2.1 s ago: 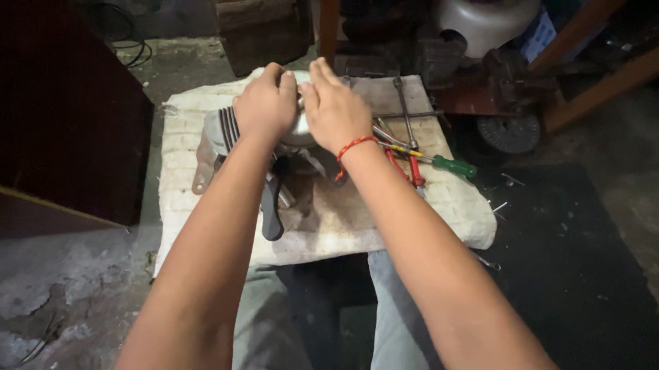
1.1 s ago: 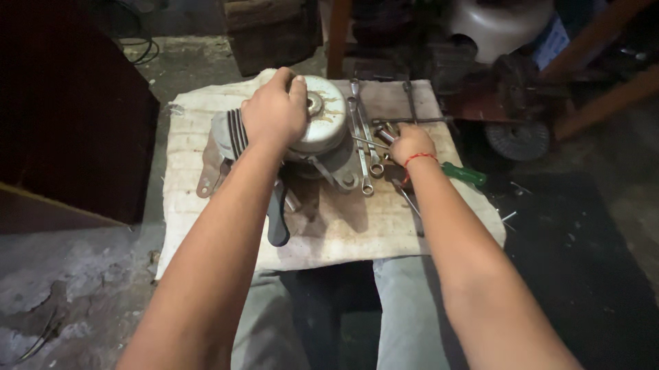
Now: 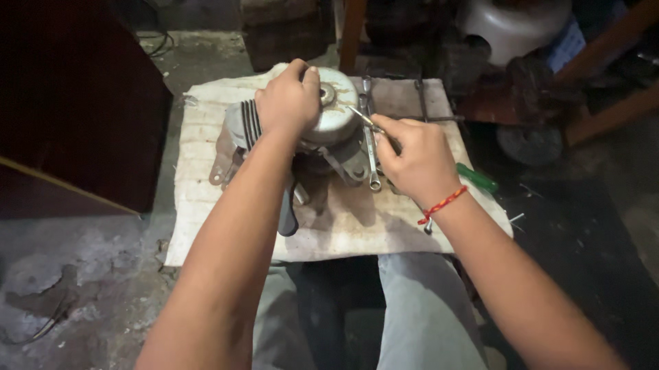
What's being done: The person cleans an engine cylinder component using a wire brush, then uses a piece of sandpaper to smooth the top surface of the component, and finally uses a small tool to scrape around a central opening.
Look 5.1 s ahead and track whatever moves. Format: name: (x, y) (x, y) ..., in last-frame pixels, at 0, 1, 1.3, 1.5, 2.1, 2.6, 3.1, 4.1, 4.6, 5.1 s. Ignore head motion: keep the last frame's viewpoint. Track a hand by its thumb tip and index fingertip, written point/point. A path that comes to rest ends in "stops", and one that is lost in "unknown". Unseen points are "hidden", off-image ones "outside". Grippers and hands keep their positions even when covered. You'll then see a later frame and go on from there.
small metal scraper tool: (371, 124) (357, 109) (357, 110) (357, 113) (357, 120) (357, 112) (356, 110) (356, 107) (349, 111) (358, 118)
left hand: (312, 70)/(306, 75) (324, 69)/(306, 70) (324, 71)/(305, 71) (326, 73)/(308, 70) (320, 72)/(306, 73) (317, 69)/(307, 73) (313, 65)/(307, 75) stops
right hand: (379, 135)/(373, 115) (370, 130)/(370, 127) (369, 122)/(367, 123) (368, 119)/(366, 119) (372, 135)/(364, 119) (378, 128)/(364, 114) (381, 120)/(361, 110) (378, 118)/(359, 106) (364, 122)/(350, 108) (372, 129)/(361, 113)

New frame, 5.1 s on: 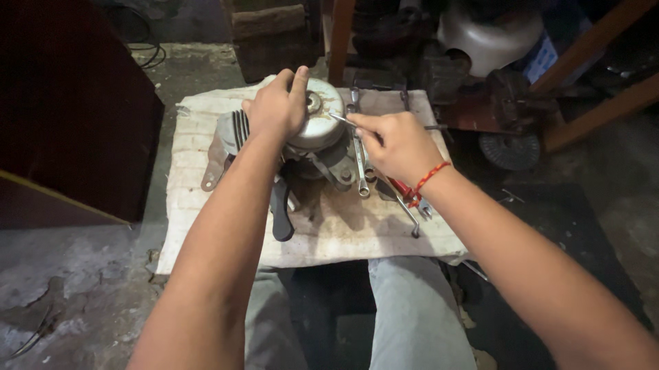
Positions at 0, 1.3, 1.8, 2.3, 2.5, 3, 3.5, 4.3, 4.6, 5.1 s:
small metal scraper tool: (348, 122) (351, 99) (331, 90) (358, 90) (350, 115) (333, 120) (328, 114) (339, 120) (337, 127) (341, 121)
right hand: (361, 133)/(351, 118) (355, 112)/(356, 105) (317, 108)/(329, 105) (336, 115)/(350, 114) (352, 130)/(350, 111) (361, 142)/(340, 121) (344, 138)/(337, 122) (356, 145)/(343, 122) (360, 155)/(344, 128) (364, 152)/(349, 123)

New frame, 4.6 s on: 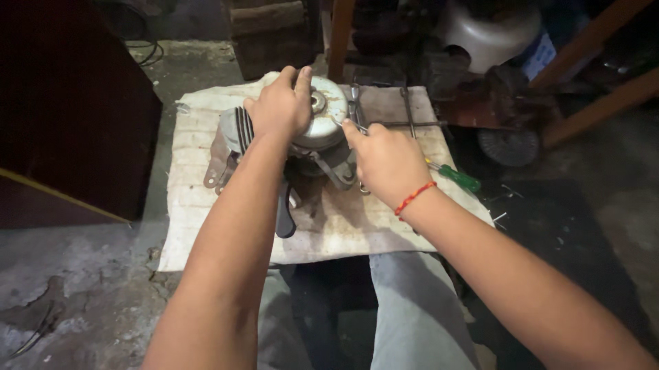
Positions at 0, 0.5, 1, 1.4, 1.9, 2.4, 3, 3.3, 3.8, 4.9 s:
small metal scraper tool: (340, 124) (344, 119) (339, 118) (332, 103) (331, 116) (334, 114) (338, 112) (327, 131) (336, 95) (342, 111)
right hand: (363, 153)/(346, 125) (367, 149)/(351, 120) (363, 149)/(346, 121) (355, 131)/(342, 109) (354, 146)/(338, 117) (361, 134)/(359, 135) (349, 127)/(342, 115) (343, 144)/(333, 132) (325, 110)/(335, 107) (327, 128)/(330, 132)

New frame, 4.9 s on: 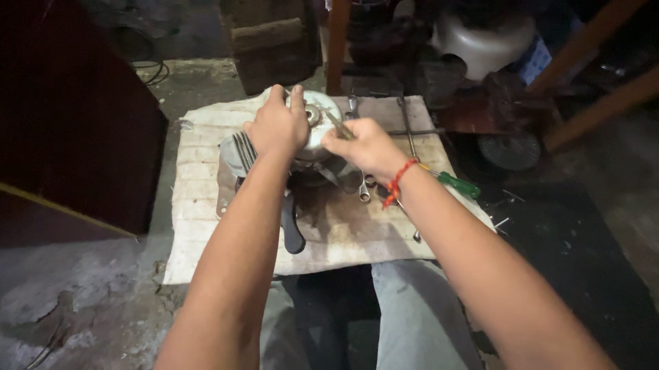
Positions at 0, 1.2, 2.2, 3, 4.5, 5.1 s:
small metal scraper tool: (339, 125) (338, 120) (330, 122) (348, 121) (323, 107) (318, 104)
right hand: (324, 142)/(327, 146) (356, 142)/(347, 124) (344, 134)/(335, 126) (357, 137)/(351, 127) (338, 119)/(336, 120) (338, 122)/(335, 123)

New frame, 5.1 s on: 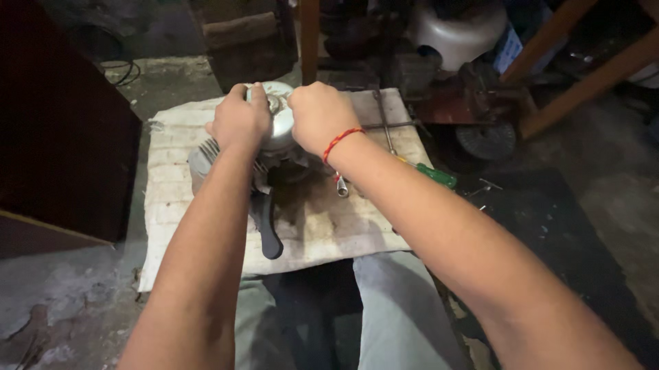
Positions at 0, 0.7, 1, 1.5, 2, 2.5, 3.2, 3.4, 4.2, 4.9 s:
small metal scraper tool: (284, 98) (290, 103) (289, 103) (293, 111) (301, 116) (302, 107) (284, 102) (286, 104) (294, 110) (298, 114)
left hand: (258, 84)/(248, 89) (257, 87)/(248, 91) (258, 87)/(248, 90) (282, 95)/(259, 79) (305, 144)/(278, 83) (307, 133)/(276, 81) (299, 116)/(273, 85) (299, 110)/(273, 84) (306, 131)/(272, 90) (305, 129)/(273, 91)
right hand: (306, 115)/(304, 117) (307, 126)/(296, 104) (306, 133)/(294, 108) (313, 128)/(304, 124) (319, 133)/(309, 120) (316, 125)/(311, 121) (302, 124)/(298, 122) (297, 118)/(297, 116) (307, 124)/(306, 122) (308, 128)/(305, 128)

